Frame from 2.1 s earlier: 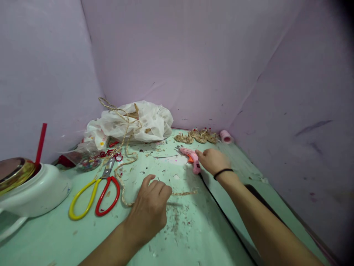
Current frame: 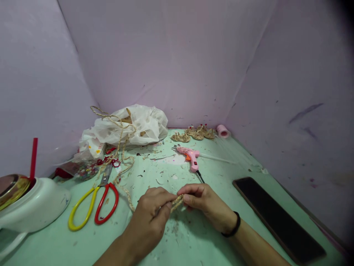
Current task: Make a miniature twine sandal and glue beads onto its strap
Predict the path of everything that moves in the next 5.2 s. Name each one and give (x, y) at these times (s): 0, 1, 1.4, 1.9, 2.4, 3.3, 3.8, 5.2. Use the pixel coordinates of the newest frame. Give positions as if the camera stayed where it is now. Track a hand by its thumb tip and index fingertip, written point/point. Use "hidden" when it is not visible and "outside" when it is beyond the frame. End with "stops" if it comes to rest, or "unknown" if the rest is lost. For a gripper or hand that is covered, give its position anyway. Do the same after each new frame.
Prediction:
left hand: (171, 203)/(183, 205) (178, 210)/(179, 217) (170, 206)/(174, 213) (166, 205)/(172, 211) (170, 210)/(173, 198) (161, 200)/(166, 206) (161, 201)/(166, 208) (170, 197)/(168, 206)
right hand: (180, 197)/(177, 196) (180, 192)/(179, 192) (181, 195)/(180, 194) (176, 212)/(174, 198) (179, 200)/(179, 202) (183, 202)/(179, 191) (184, 198)/(179, 200) (177, 203)/(176, 207)

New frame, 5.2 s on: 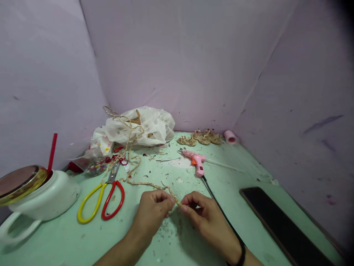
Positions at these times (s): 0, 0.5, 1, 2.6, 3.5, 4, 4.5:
braided twine cord: (176, 202) (173, 203) (167, 203) (156, 180) (172, 196) (165, 199) (163, 193)
miniature twine sandal with pale beads: (186, 141) (186, 141) (186, 141) (195, 162) (182, 199) (188, 184) hidden
left hand: (176, 199)/(174, 208) (170, 191)/(169, 200) (166, 190)/(164, 196) (154, 178)/(155, 184) (173, 214)/(179, 221) (161, 200)/(164, 202) (161, 184)/(160, 191)
right hand: (182, 206)/(181, 210) (184, 203)/(184, 206) (205, 169)/(206, 171) (191, 167)/(194, 167) (174, 230)/(178, 212) (191, 196)/(191, 194) unknown

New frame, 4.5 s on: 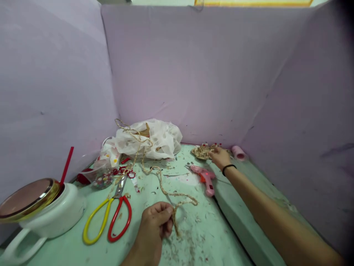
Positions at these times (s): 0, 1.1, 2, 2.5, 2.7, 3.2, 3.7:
braided twine cord: (174, 216) (185, 223) (191, 246) (190, 246) (189, 245) (187, 244) (175, 216)
left hand: (173, 207)/(171, 214) (140, 208)/(148, 200) (191, 242)/(179, 254) (188, 245)/(187, 252) (189, 244)/(189, 254) (184, 246)/(189, 254) (168, 219)/(171, 225)

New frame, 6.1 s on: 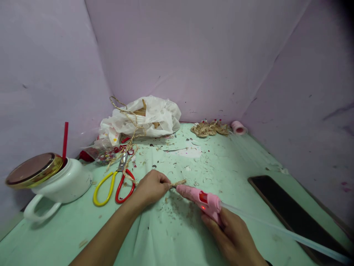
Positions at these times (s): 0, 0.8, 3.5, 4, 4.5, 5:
braided twine cord: (174, 185) (175, 183) (176, 180) (185, 183) stops
pink hot glue gun: (204, 200) (207, 201) hidden (198, 146) stops
left hand: (170, 186)/(170, 190) (169, 187)/(171, 192) (172, 183)/(173, 187) (185, 187)/(182, 192) (188, 187)/(185, 195) (177, 190)/(180, 193)

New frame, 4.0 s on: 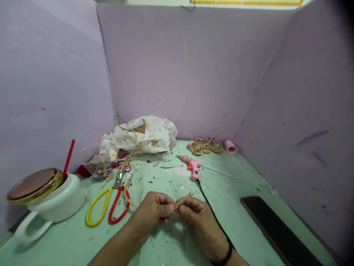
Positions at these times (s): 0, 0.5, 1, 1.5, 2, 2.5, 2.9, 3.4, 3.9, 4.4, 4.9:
braided twine cord: (179, 202) (182, 201) (182, 203) (182, 211) (181, 221) (179, 207) (179, 201) (178, 205) (179, 204) (179, 205) (182, 214)
left hand: (179, 206)/(176, 212) (182, 206)/(179, 215) (172, 210)/(175, 213) (176, 211)/(177, 214) (174, 215)/(181, 206) (172, 202)/(173, 204) (172, 199)/(171, 199) (173, 204)/(171, 209) (171, 207)/(173, 192) (169, 204)/(172, 212) (170, 212)/(176, 214)
right hand: (177, 206)/(176, 207) (181, 201)/(181, 207) (182, 202)/(184, 210) (186, 219)/(184, 223) (193, 230)/(188, 236) (190, 213)/(183, 209) (184, 212)/(183, 199) (188, 208)/(185, 209) (187, 208)/(182, 202) (185, 209)/(181, 203) (182, 209)/(185, 222)

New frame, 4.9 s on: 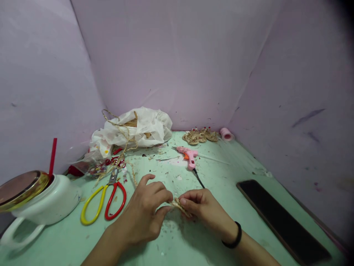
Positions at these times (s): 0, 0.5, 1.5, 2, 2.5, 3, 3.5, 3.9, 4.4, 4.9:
braided twine cord: (178, 205) (175, 205) (174, 204) (175, 201) (175, 198) (175, 208) (175, 211) (179, 181) (173, 192) (169, 194)
left hand: (165, 204)/(171, 205) (167, 204)/(170, 209) (167, 203)/(173, 206) (164, 199)/(171, 205) (164, 201)/(170, 197) (167, 208)/(172, 211) (167, 208)/(173, 210) (171, 189)/(173, 202) (176, 193)/(173, 210) (169, 185)/(168, 200)
right hand: (177, 200)/(181, 213) (178, 205)/(174, 212) (179, 208)/(173, 205) (176, 212)/(174, 192) (180, 202)/(178, 199) (180, 212)/(179, 210) (177, 212)/(177, 212) (186, 187)/(187, 185) (180, 198)/(180, 199) (195, 162)/(197, 165)

